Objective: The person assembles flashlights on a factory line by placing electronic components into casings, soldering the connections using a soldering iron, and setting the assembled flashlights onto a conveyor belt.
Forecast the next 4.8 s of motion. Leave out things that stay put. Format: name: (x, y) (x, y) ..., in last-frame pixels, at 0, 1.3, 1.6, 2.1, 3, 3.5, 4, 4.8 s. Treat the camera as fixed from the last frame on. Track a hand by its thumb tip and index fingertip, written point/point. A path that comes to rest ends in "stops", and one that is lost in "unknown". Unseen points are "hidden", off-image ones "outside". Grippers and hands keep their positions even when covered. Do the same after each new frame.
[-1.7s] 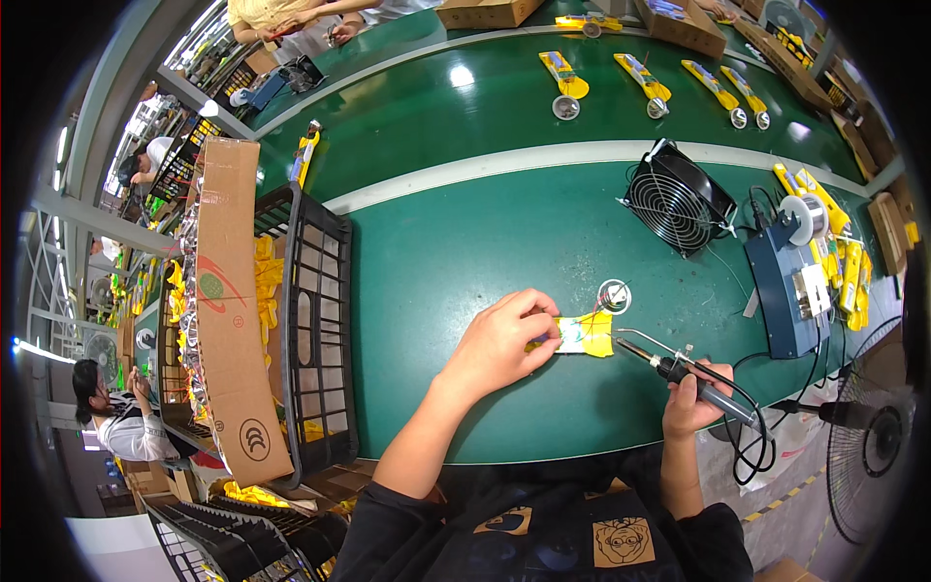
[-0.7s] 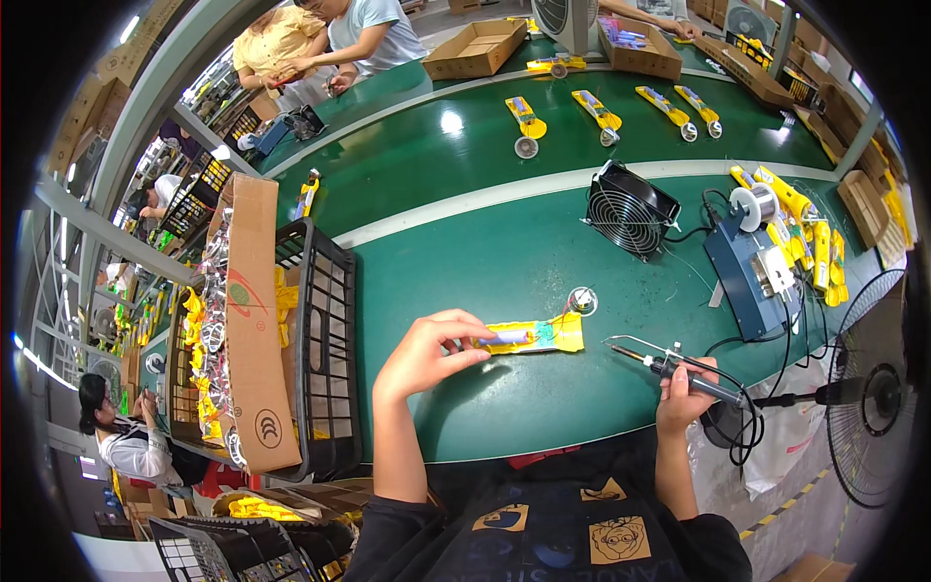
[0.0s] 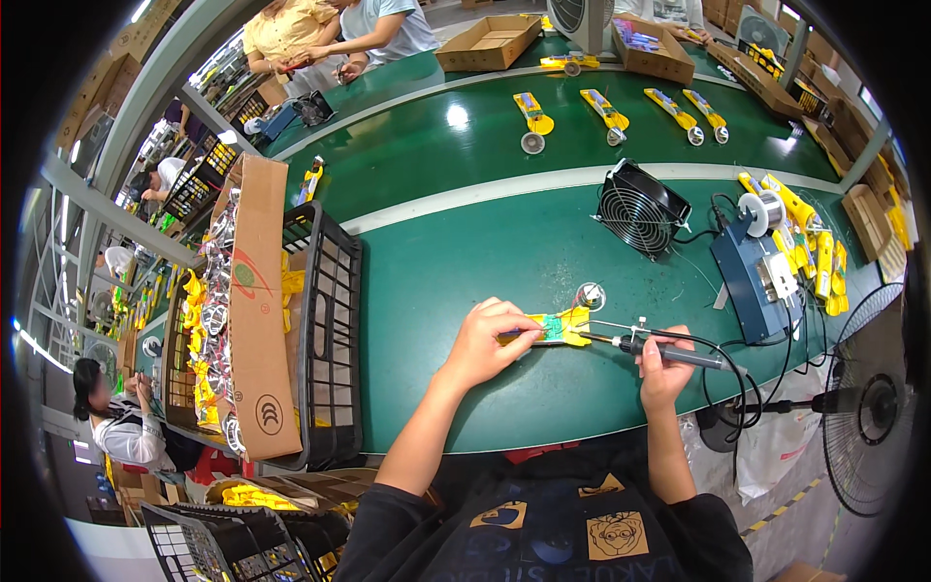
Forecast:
gray soldering iron with solder feeder: (662, 351) hidden (650, 346) (648, 346) (679, 370) (685, 369) (679, 352) (646, 339)
left hand: (533, 331)/(531, 328) (540, 340)/(537, 333) (539, 340)/(536, 333) (540, 338)/(537, 333) (528, 334)/(528, 318) (505, 341)/(512, 329) (524, 335)/(524, 330) (533, 342)/(528, 337)

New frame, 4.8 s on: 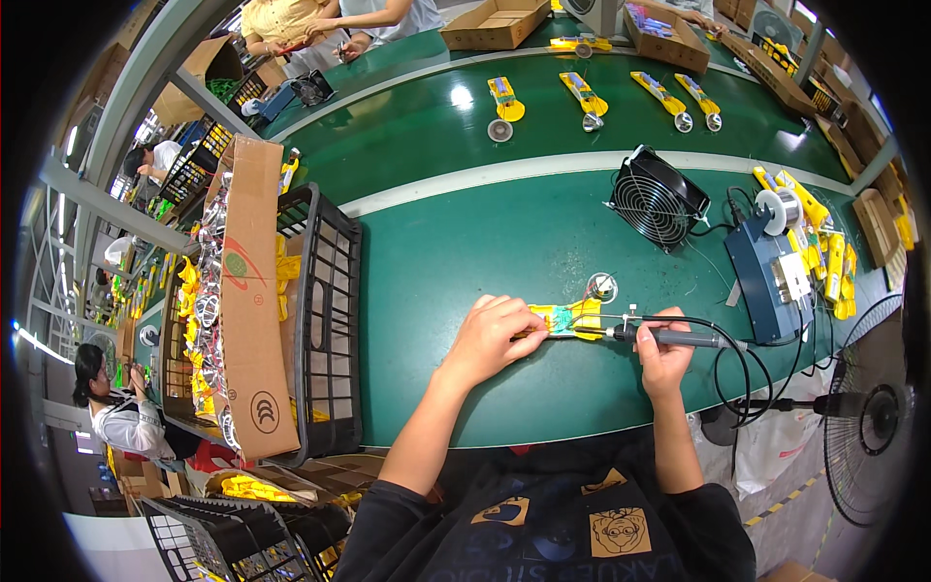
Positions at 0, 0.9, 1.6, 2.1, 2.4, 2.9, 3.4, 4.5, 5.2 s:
gray soldering iron with solder feeder: (658, 335) (658, 335) (680, 355) (682, 361) (687, 369) (689, 372) (683, 380) (670, 388) (688, 369)
yellow flashlight casing assembly: (551, 320) (551, 320) (551, 319) (550, 319) (551, 320) (550, 325) (456, 170) (394, 147) (394, 147)
yellow flashlight casing assembly: (583, 96) (583, 96) (583, 96) (583, 96) (583, 96) (583, 96) (583, 96) (567, 80) (621, 257)
right hand: (639, 331)/(645, 330) (638, 330)/(643, 331) (675, 347)/(681, 344) (680, 351)/(683, 350) (687, 358)/(690, 356) (693, 365)/(698, 362) (683, 376)/(689, 372) (661, 381)/(668, 378) (686, 366)/(688, 365)

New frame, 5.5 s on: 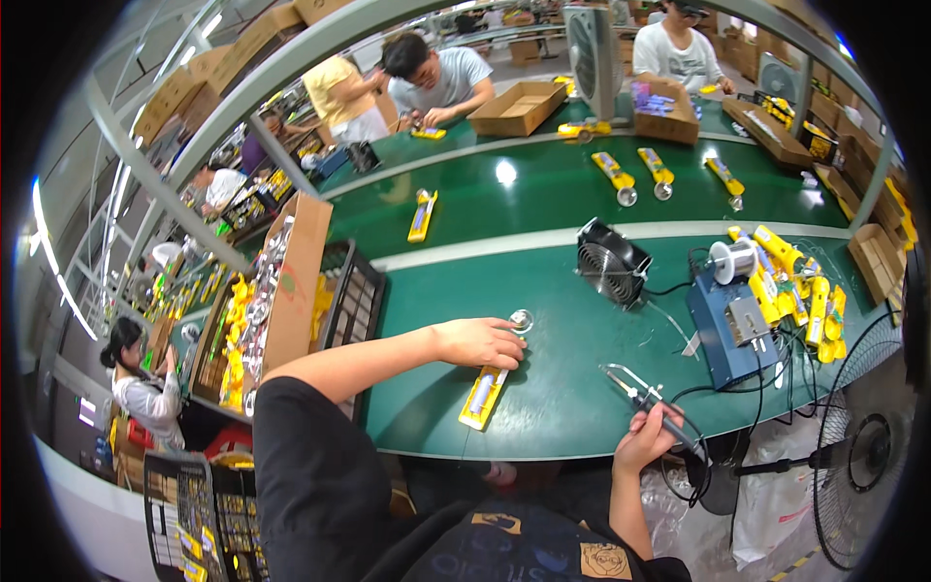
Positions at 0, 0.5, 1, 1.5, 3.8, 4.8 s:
gray soldering iron with solder feeder: (655, 409) (655, 415) (660, 415) (656, 385) (584, 356) (589, 349)
left hand: (491, 367)/(515, 366) (479, 401)/(474, 375) (480, 411)/(485, 382) (487, 396)/(484, 392) unknown
right hand: (659, 407)/(660, 407) (658, 409)/(661, 407) (659, 408)/(664, 407) (658, 375)/(660, 375) (565, 356)/(573, 352) (578, 344)/(587, 341)

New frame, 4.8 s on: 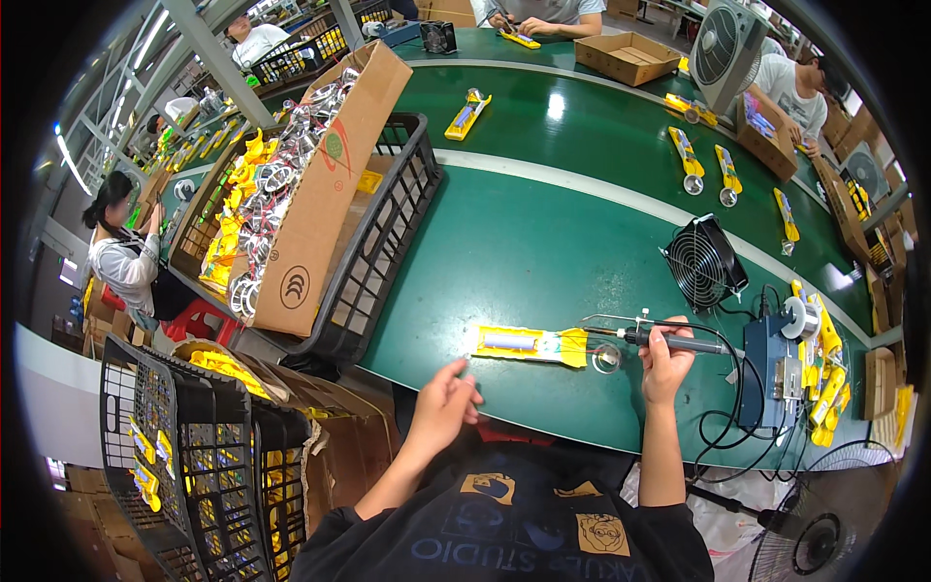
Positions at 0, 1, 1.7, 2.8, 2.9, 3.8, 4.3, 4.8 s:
gray soldering iron with solder feeder: (662, 339) (648, 344) (641, 345) (637, 344) (640, 345) (653, 338) (679, 327) (676, 322)
yellow flashlight casing assembly: (529, 345) (530, 344) (532, 345) (532, 345) (532, 345) (532, 345) (540, 344) (549, 190)
left hand: (476, 381)/(478, 372) (524, 359)/(520, 354) (525, 356)/(521, 352) (525, 359)/(520, 353) (525, 359)/(521, 353) (526, 356)/(521, 354) (522, 361)/(521, 333) (534, 214)/(529, 190)
right hand: (655, 329)/(662, 329) (635, 337)/(644, 337) (624, 342)/(633, 339) (622, 341)/(630, 339) (625, 340)/(633, 338) (641, 331)/(648, 331) (672, 314)/(677, 315) (665, 309)/(673, 308)

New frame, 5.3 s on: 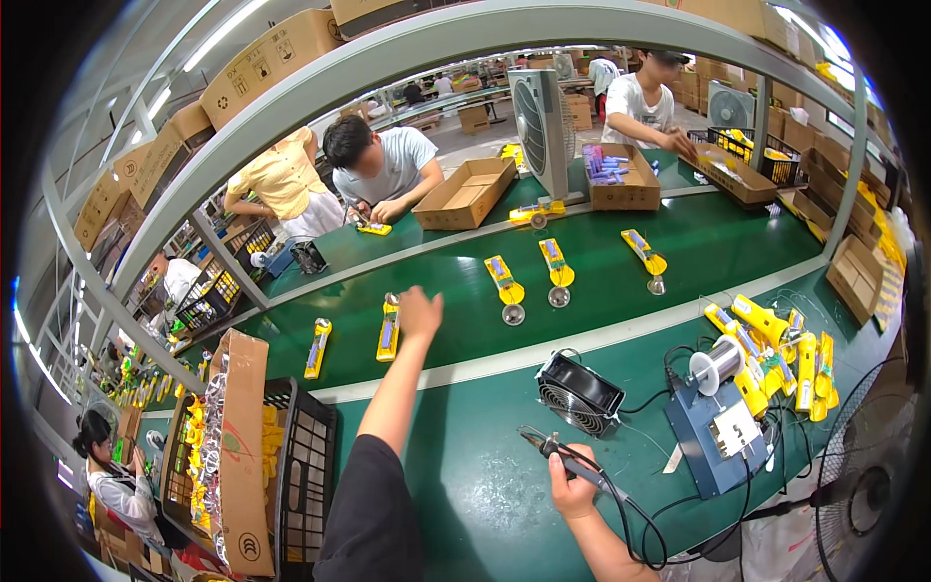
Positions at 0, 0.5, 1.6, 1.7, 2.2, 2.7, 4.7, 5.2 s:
gray soldering iron with solder feeder: (570, 461) (568, 459) (591, 438) (589, 440) (590, 447) (587, 454) (533, 509) (548, 496)
yellow flashlight casing assembly: (503, 282) (506, 282) (449, 527) (449, 527) (461, 538) (451, 550) (458, 548) (459, 546)
left hand: (443, 296)/(422, 293) (511, 301)/(496, 288) (428, 494)/(448, 476) (416, 491)/(433, 465) (455, 552)/(453, 523) (463, 553)/(461, 544) (463, 553)/(458, 553) (464, 554)/(459, 554)
right hand: (553, 455)/(562, 451) (552, 451)/(558, 448) (575, 431)/(580, 427) (575, 432)/(580, 428) (575, 440)/(584, 437) (578, 445)/(584, 444) (517, 514)/(527, 506) (535, 495)/(545, 490)

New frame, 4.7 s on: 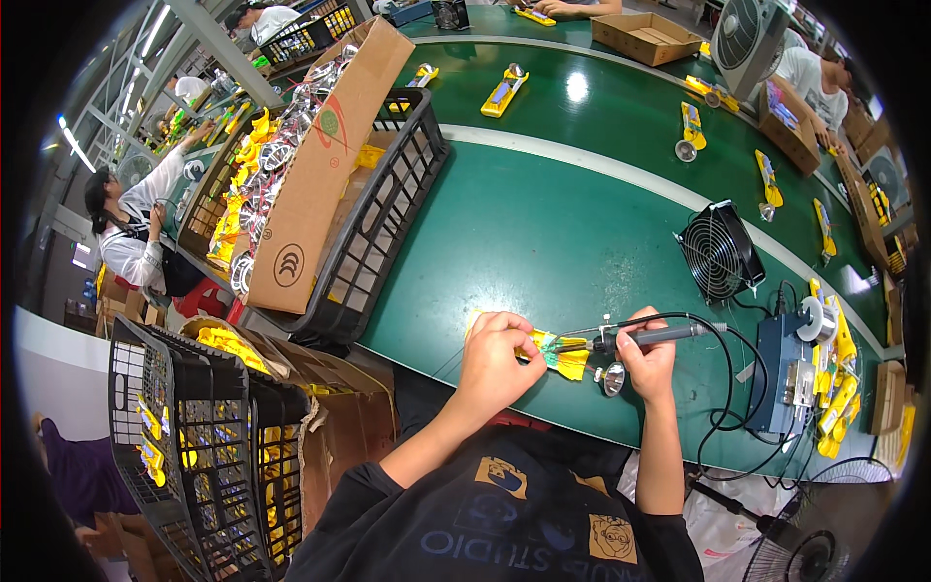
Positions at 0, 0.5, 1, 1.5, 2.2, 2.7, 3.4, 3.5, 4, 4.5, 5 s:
gray soldering iron with solder feeder: (637, 338) (660, 332) (671, 328) (674, 324) (662, 328) (641, 339) (639, 341) (639, 341) (636, 342) (642, 340) (661, 328)
left hand: (535, 355)/(531, 353) (537, 357)/(532, 355) (529, 362)/(524, 358) (468, 339)/(467, 317) (522, 365)/(521, 358) (525, 363)/(520, 359) (531, 359)/(527, 356) (531, 359)/(527, 356) (532, 358)/(526, 356) (532, 358)/(526, 357) (520, 357)/(517, 345)
right hand: (620, 335)/(631, 332) (651, 323)/(658, 323) (667, 317)/(672, 316) (673, 313)/(678, 313) (659, 318)/(663, 317) (624, 340)/(631, 337) (622, 341)/(629, 338) (622, 342)/(628, 339) (620, 344)/(626, 341) (628, 339)/(635, 336) (656, 322)/(662, 320)

